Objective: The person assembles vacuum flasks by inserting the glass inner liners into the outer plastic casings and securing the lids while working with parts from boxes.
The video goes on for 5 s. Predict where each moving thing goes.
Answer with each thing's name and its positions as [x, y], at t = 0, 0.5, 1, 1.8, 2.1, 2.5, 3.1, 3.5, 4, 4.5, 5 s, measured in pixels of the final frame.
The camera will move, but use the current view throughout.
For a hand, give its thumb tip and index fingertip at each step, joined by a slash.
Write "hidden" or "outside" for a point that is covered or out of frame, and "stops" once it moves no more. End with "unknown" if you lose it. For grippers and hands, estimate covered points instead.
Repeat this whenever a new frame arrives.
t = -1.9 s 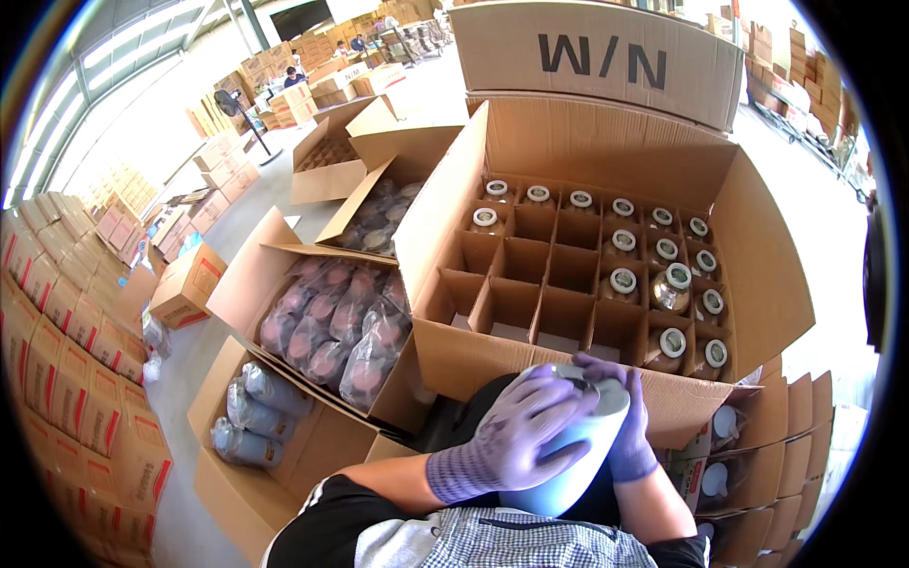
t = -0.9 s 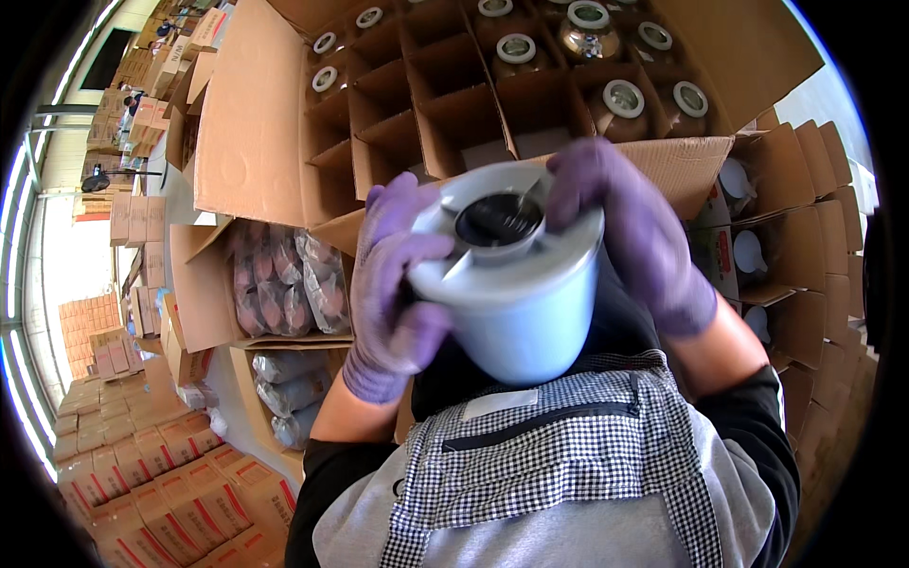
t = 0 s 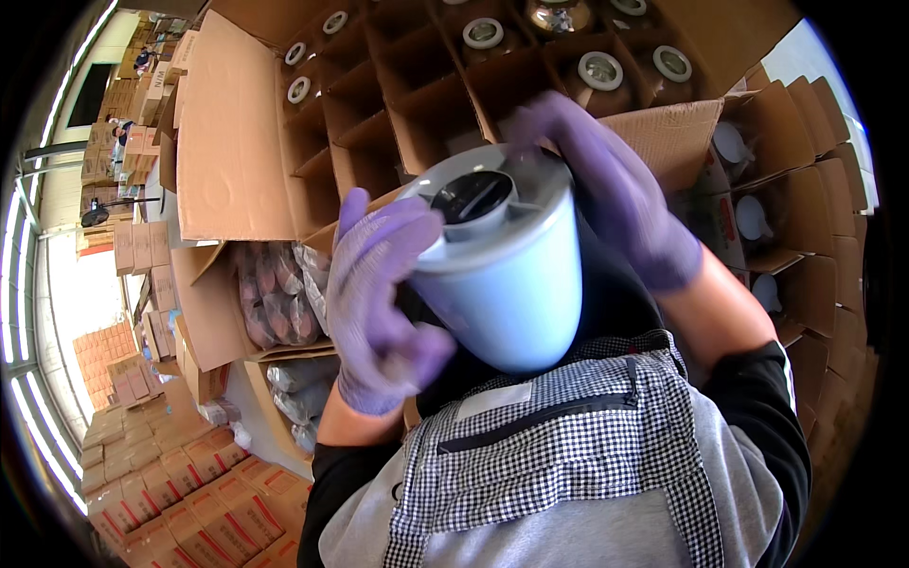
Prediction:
blue vacuum flask: [508, 291] [506, 291] [505, 292] [569, 258] [524, 326] [555, 286] [605, 339] [630, 358] [602, 358] [494, 316] [487, 277]
grey flask base cap: [479, 206] [484, 204] [483, 198] [477, 179] [514, 238] [508, 216] [742, 324] [744, 365] [712, 334] [548, 169] hidden
left hand: [473, 325]/[429, 218] [501, 313]/[447, 205] [478, 313]/[451, 208] [587, 279]/[530, 175] [451, 325]/[462, 267] [556, 318]/[508, 233] [556, 308]/[525, 234] [595, 354]/[557, 237] [513, 306]/[491, 293] [553, 398]/[555, 363] [294, 365]/[294, 368]
right hand: [541, 187]/[506, 156] [552, 126]/[499, 140] [540, 124]/[498, 152] [479, 114]/[449, 164] [570, 239]/[562, 208] [538, 128]/[496, 181] [709, 345]/[714, 311] [723, 381]/[734, 355] [698, 357]/[692, 330] [520, 238]/[516, 188] [484, 171]/[526, 138]

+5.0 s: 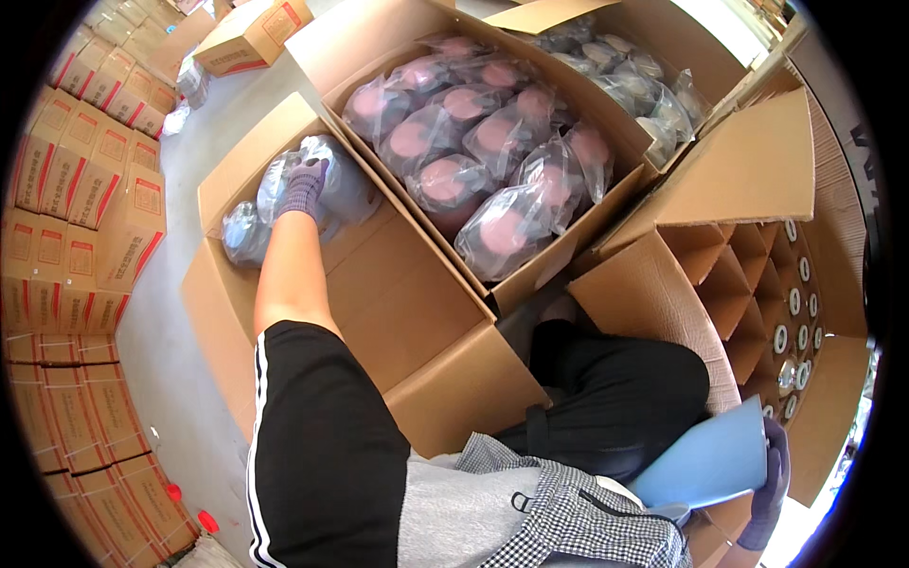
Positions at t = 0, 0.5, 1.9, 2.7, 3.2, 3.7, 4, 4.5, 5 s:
blue vacuum flask: [703, 457] [701, 471] [699, 505] [699, 505] [680, 484] [658, 468] [702, 451] hidden outside
grey flask base cap: hidden hidden hidden [706, 436] [673, 446] hidden hidden hidden hidden
clear plastic bag: [335, 173] [354, 175] [790, 411] [820, 365] [722, 479] [681, 468] [722, 478] hidden outside
blue vacuum flask: [342, 182] [361, 190] hidden [398, 267] [398, 267] [398, 267] hidden hidden hidden
left hand: [333, 163]/[323, 161] [330, 142]/[345, 126] unknown
right hand: [779, 455]/[764, 433] [767, 445]/[765, 436] [709, 495]/[817, 418] [816, 397]/[816, 376] [654, 542]/[673, 511] [598, 552]/[604, 540] [613, 502]/[620, 488] unknown

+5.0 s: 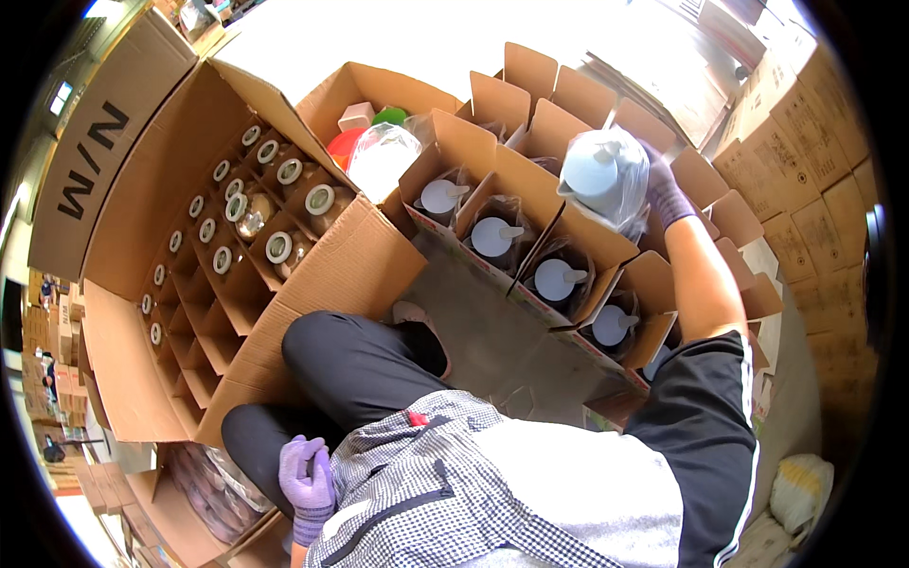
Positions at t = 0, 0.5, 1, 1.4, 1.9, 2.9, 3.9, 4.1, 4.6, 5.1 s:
blue vacuum flask: hidden [281, 520] [323, 546] [315, 521] [204, 511] [276, 421] [236, 411] [259, 425] [244, 399] [244, 399]
grey flask base cap: hidden hidden hidden hidden [164, 499] [226, 381] [248, 367] [244, 379] [190, 299] [303, 173]
left hand: [323, 456]/[319, 447] [238, 520]/[234, 520] [292, 500]/[284, 505] [281, 476]/[270, 482] [260, 475]/[237, 489] [225, 432]/[203, 399] [253, 491]/[238, 407] [217, 449]/[191, 361] [168, 325]/[169, 302] [167, 302]/[156, 292]
right hand: [626, 151]/[618, 137] [566, 161]/[562, 150] [331, 282]/[315, 254] [324, 417]/[309, 396] [185, 510]/[139, 458] [224, 386]/[215, 380] [224, 324]/[218, 327] [220, 360]/[209, 332] [204, 306]/[159, 286] [276, 190]/[276, 172]

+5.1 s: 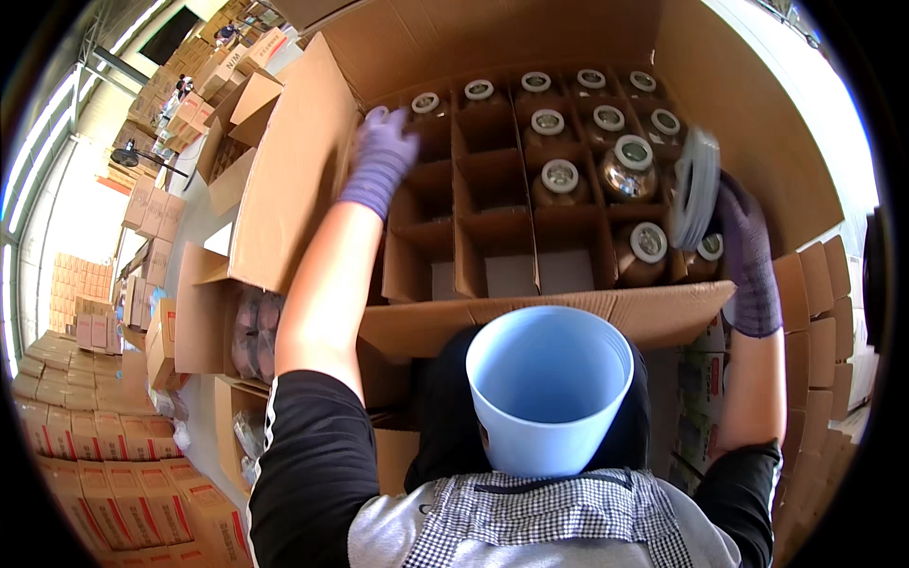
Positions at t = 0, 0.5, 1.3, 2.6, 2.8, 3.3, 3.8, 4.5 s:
blue vacuum flask: [548, 390] [548, 390] [548, 390] [606, 421] [615, 414] [603, 433] [593, 398] [538, 429]
grey flask base cap: [695, 189] [696, 226] [703, 255] [703, 255] [703, 255] [703, 255] [703, 255] [693, 230]
silver glass liner: [375, 153] [367, 154] [646, 237] hidden hidden hidden hidden [529, 410]
left hand: [423, 139]/[415, 116] [375, 129]/[352, 123] [411, 205]/[483, 80] [557, 456]/[510, 387] [566, 419]/[540, 352] [560, 442]/[537, 354] [510, 489]/[499, 439] [471, 481]/[511, 416]
right hand: [702, 200]/[702, 176] [639, 231]/[656, 179] [718, 292]/[669, 229] [647, 464]/[653, 421] [646, 464]/[652, 419] [643, 477]/[651, 433] [678, 476]/[695, 426] [702, 233]/[687, 192]

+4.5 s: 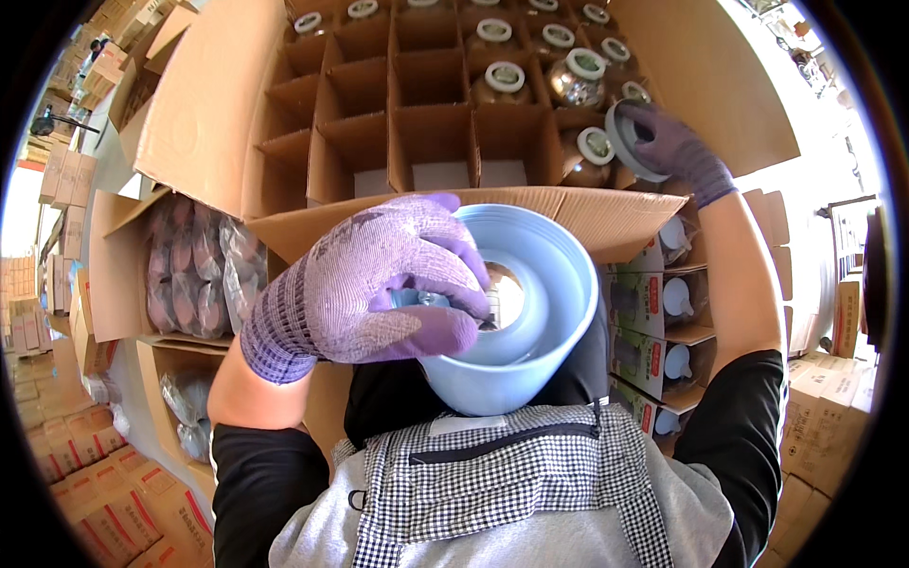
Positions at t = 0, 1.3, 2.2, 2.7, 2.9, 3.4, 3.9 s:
blue vacuum flask: [508, 319] [529, 361] [504, 359] [517, 357] [495, 363] [495, 340] [470, 355]
grey flask base cap: [636, 141] [542, 269] [497, 267] [507, 263] [499, 283] [502, 258] [472, 280]
left hand: [462, 380]/[478, 302] [577, 457]/[573, 262] [472, 436]/[480, 278] [499, 422]/[516, 273] [480, 391]/[478, 254] [494, 356]/[470, 281] [455, 370]/[428, 282]
right hand: [644, 146]/[629, 108] [522, 184]/[464, 191] [603, 274]/[524, 204] [611, 240]/[535, 203] [625, 296]/[538, 246] [555, 212]/[488, 224] [580, 303]/[522, 265]

